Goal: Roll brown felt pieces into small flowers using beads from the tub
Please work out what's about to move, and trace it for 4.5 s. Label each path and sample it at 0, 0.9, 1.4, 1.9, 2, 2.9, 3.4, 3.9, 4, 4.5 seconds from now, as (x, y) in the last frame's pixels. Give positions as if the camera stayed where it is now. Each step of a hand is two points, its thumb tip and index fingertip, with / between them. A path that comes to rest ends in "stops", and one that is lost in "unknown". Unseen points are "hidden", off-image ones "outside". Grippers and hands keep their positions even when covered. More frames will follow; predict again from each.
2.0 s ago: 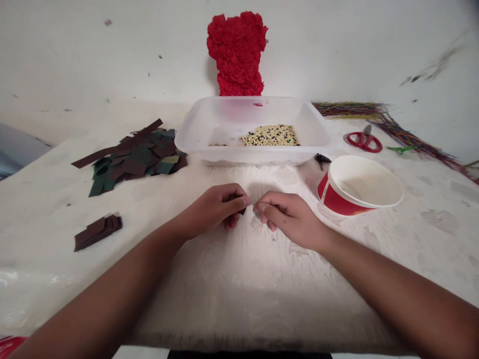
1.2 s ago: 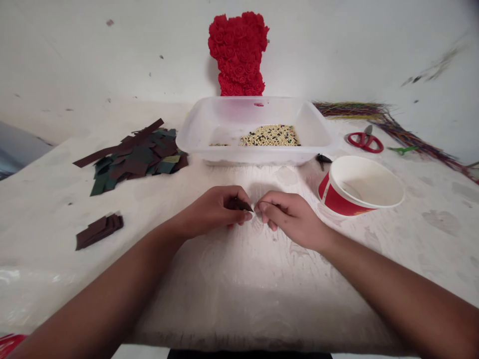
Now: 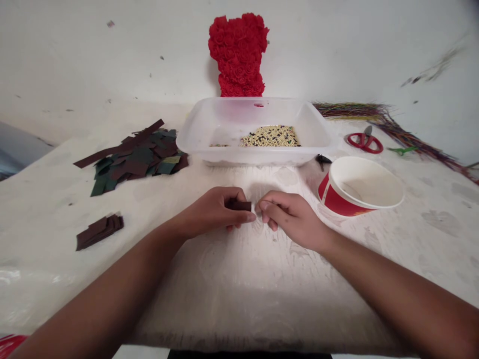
small brown felt piece: (241, 206) (250, 210) (245, 212) (247, 205) (251, 206) (243, 202) (235, 219) (234, 222) (239, 220) (246, 214)
left hand: (256, 216)/(242, 216) (251, 200)/(244, 221) (253, 204)/(240, 219) (252, 209)/(241, 216) (252, 207)/(244, 217) (252, 209)/(238, 214) (250, 208)/(229, 221) (251, 210)/(230, 226) (251, 207)/(238, 227) (254, 204)/(248, 224)

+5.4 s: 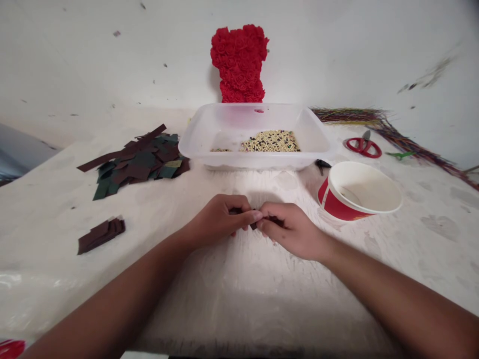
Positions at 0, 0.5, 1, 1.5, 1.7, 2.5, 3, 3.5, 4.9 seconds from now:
small brown felt piece: (253, 221) (257, 221) (255, 219) (256, 216) (257, 211) (255, 213) (262, 208) (266, 206) (256, 212)
left hand: (261, 215)/(250, 227) (260, 215)/(242, 227) (258, 209)/(241, 227) (259, 212)/(253, 217) (258, 212)/(251, 217) (257, 207)/(249, 216) (258, 205)/(251, 224) (256, 209)/(257, 215) (256, 202)/(249, 216)
right hand: (262, 224)/(262, 232) (262, 217)/(262, 226) (266, 220)/(266, 232) (262, 216)/(266, 229) (262, 213)/(264, 224) (259, 215)/(260, 218) (257, 212)/(264, 214) (260, 214)/(269, 218) (260, 218)/(264, 233)

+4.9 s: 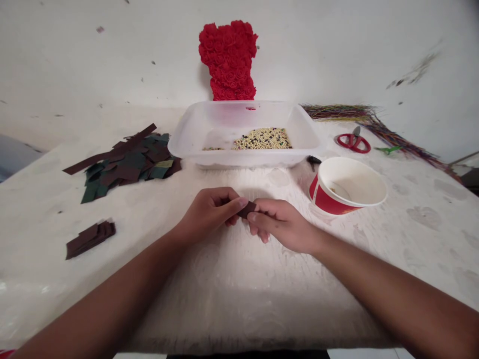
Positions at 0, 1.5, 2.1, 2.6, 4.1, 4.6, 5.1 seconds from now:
left hand: (246, 200)/(240, 214) (252, 208)/(245, 213) (250, 202)/(245, 218) (250, 204)/(241, 223) (249, 204)/(242, 215) (248, 203)/(244, 212) (249, 204)/(250, 202)
right hand: (251, 216)/(255, 230) (246, 223)/(250, 231) (247, 210)/(257, 225) (245, 216)/(259, 222) (252, 214)/(246, 207) (249, 217)/(254, 227) (253, 212)/(259, 222)

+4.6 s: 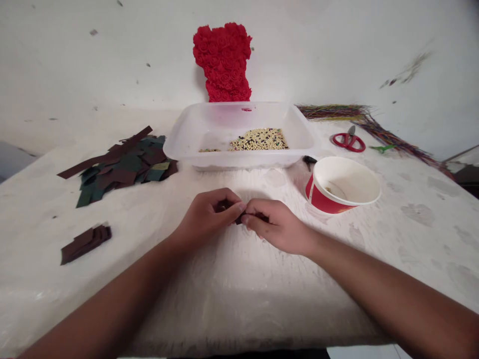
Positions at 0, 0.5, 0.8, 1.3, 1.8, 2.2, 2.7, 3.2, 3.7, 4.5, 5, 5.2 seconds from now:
small brown felt piece: (241, 216) (244, 212) (243, 213) (243, 213) (241, 209) (232, 203) (236, 199) (238, 207) (242, 207) (239, 208) (241, 211) (242, 210)
left hand: (244, 204)/(240, 213) (244, 206)/(246, 203) (244, 203)/(245, 204) (243, 204)/(245, 208) (241, 202)/(235, 205) (242, 206)/(235, 201) (242, 206)/(236, 199) (246, 212)/(245, 194) (244, 209)/(242, 196) (246, 212)/(244, 198) (246, 213)/(248, 197) (244, 208)/(241, 200)
right hand: (245, 218)/(251, 228) (249, 213)/(255, 222) (249, 213)/(254, 222) (248, 214)/(255, 223) (250, 217)/(246, 223) (251, 217)/(244, 222) (253, 211)/(246, 216) (249, 208)/(249, 211) (249, 216)/(255, 224) (249, 216)/(249, 222) (249, 208)/(251, 216) (250, 205)/(252, 214)

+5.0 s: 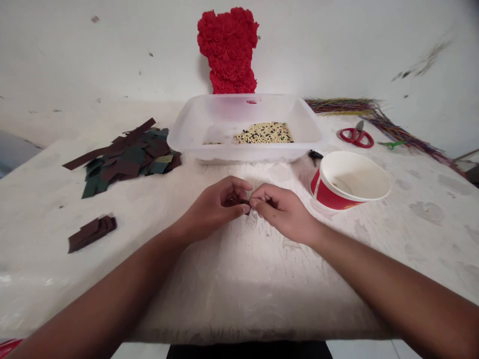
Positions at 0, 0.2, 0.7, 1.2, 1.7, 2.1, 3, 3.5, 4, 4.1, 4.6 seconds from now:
left hand: (251, 206)/(252, 191) (248, 201)/(245, 193) (250, 201)/(246, 201) (248, 198)/(246, 198) (249, 200)/(245, 200) (244, 201)/(246, 200) (247, 201)/(251, 201) (245, 199)/(244, 187) (243, 195)/(244, 186) (244, 198)/(245, 189) (249, 206)/(247, 197)

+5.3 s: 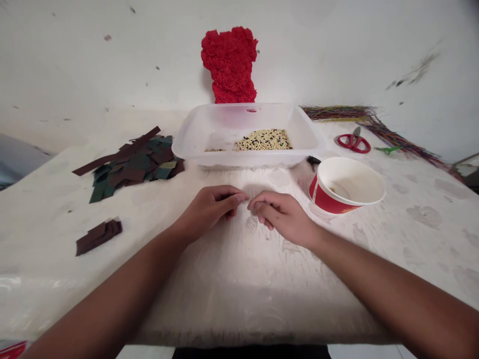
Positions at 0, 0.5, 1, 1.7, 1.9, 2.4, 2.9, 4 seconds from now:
small brown felt piece: (238, 201) (234, 198) (249, 208) (249, 208) (250, 208) (252, 203) stops
left hand: (245, 196)/(246, 203) (239, 192)/(242, 190) (250, 210)/(251, 198) (250, 212)/(252, 201) (249, 209)/(251, 197) (250, 206)/(251, 204) (246, 204)/(248, 199) (286, 140)/(319, 95)
right hand: (257, 205)/(250, 212) (258, 206)/(250, 211) (256, 201)/(258, 214) (255, 204)/(262, 218) (256, 202)/(262, 216) (258, 199)/(264, 214) (259, 198)/(262, 211) (261, 196)/(262, 208)

